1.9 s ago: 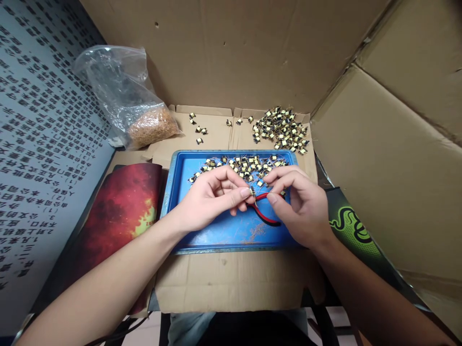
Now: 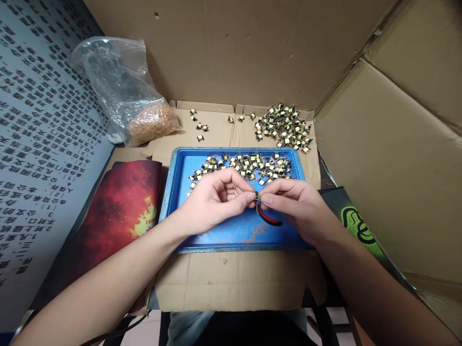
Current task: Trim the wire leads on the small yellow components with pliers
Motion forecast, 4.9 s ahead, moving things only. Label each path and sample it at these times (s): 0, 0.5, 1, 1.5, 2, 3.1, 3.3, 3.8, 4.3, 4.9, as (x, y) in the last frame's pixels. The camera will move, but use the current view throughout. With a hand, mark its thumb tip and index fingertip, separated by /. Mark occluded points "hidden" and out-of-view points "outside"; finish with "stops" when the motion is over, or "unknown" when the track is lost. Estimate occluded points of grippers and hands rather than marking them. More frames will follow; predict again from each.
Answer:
small yellow component: (257, 197) (258, 199) (255, 198) (258, 205) (258, 201) (254, 197) (252, 196) (255, 200) (258, 210) (256, 202)
left hand: (261, 201)/(248, 197) (260, 201)/(251, 199) (261, 205)/(247, 200) (261, 207)/(251, 208) (258, 201)/(250, 198) (261, 200)/(246, 197) (257, 190)/(244, 192) (263, 202)/(246, 201) (260, 211)/(251, 208) (262, 203)/(248, 201)
right hand: (260, 200)/(259, 201) (259, 199)/(260, 204) (264, 200)/(258, 199) (262, 194)/(254, 189) (258, 200)/(256, 201) (258, 196)/(256, 203) (259, 196)/(258, 202) (265, 193)/(263, 200) (263, 192)/(254, 192) (257, 202)/(255, 205)

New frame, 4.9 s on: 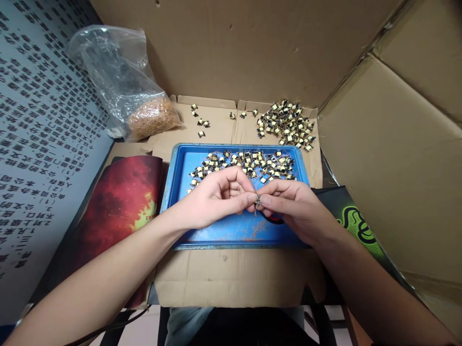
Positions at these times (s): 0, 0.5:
right hand: (259, 199)/(256, 202) (252, 211)/(253, 192)

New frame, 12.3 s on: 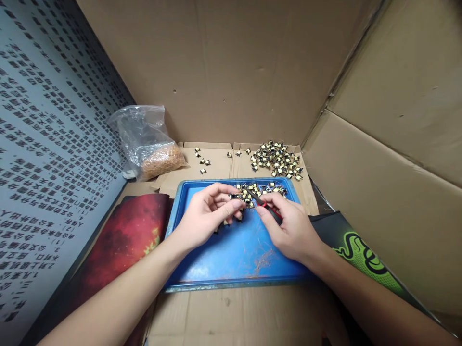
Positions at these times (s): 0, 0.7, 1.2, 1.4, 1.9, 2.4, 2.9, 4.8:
red-handled pliers: (267, 208) (265, 208) (262, 209) (269, 212) (265, 217) (263, 213) (260, 227) (256, 247)
small yellow component: (239, 198) (235, 198) (229, 195) (231, 200) (237, 205) (242, 204) (225, 198) hidden
left hand: (243, 202)/(239, 195) (240, 201)/(234, 197) (231, 204)/(227, 196) (237, 208)/(230, 198) (241, 213)/(235, 206) (238, 213)/(236, 210) (229, 207)/(226, 188) unknown
right hand: (258, 209)/(256, 208) (258, 210)/(251, 207) (262, 212)/(257, 208) (262, 218)/(259, 203) (261, 223)/(256, 208) (262, 218)/(254, 211) (260, 233)/(248, 221) outside/(291, 22)

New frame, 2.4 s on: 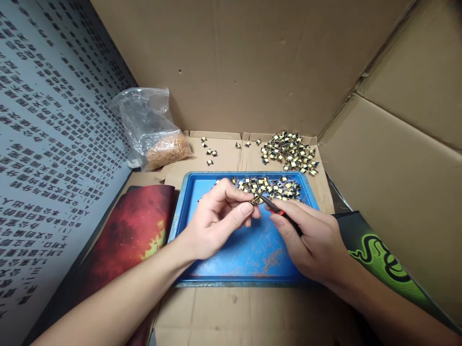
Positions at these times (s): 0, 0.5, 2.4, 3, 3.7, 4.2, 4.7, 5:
red-handled pliers: (279, 211) (272, 226) (270, 249) stops
small yellow component: (255, 201) (237, 194) hidden hidden hidden hidden hidden hidden
left hand: (250, 211)/(248, 207) (240, 203)/(237, 183) unknown
right hand: (275, 217)/(266, 208) (270, 232)/(258, 218) outside (275, 183)/(269, 179) (261, 221)/(251, 208) (269, 215)/(272, 220) (272, 223)/(273, 222) (273, 222)/(267, 220)

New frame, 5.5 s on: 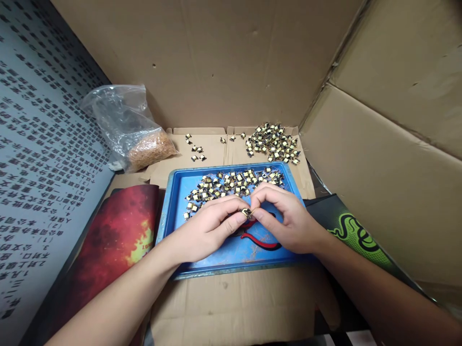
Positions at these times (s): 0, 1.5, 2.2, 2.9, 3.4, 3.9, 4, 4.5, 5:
red-handled pliers: (252, 235) (252, 235) (252, 235) (252, 235) (249, 233) (260, 202) (256, 204) (256, 206) (256, 208)
small yellow component: (247, 213) (245, 214) (247, 215) (252, 201) (231, 192) (227, 191) (226, 191) (229, 192) (231, 194)
left hand: (249, 216)/(250, 225) (248, 218)/(242, 234) (246, 215)/(241, 235) (258, 208)/(247, 224) (235, 193)/(239, 202) (228, 194)/(232, 202) (229, 195)/(233, 203) (232, 195)/(236, 204) (234, 198)/(239, 204)
right hand: (254, 209)/(257, 216) (246, 219)/(249, 219) (246, 212)/(251, 219) (253, 198)/(258, 204) (248, 240)/(250, 233) (265, 203)/(256, 208) (260, 207)/(254, 212) (255, 209)/(250, 211) (258, 208)/(254, 216)

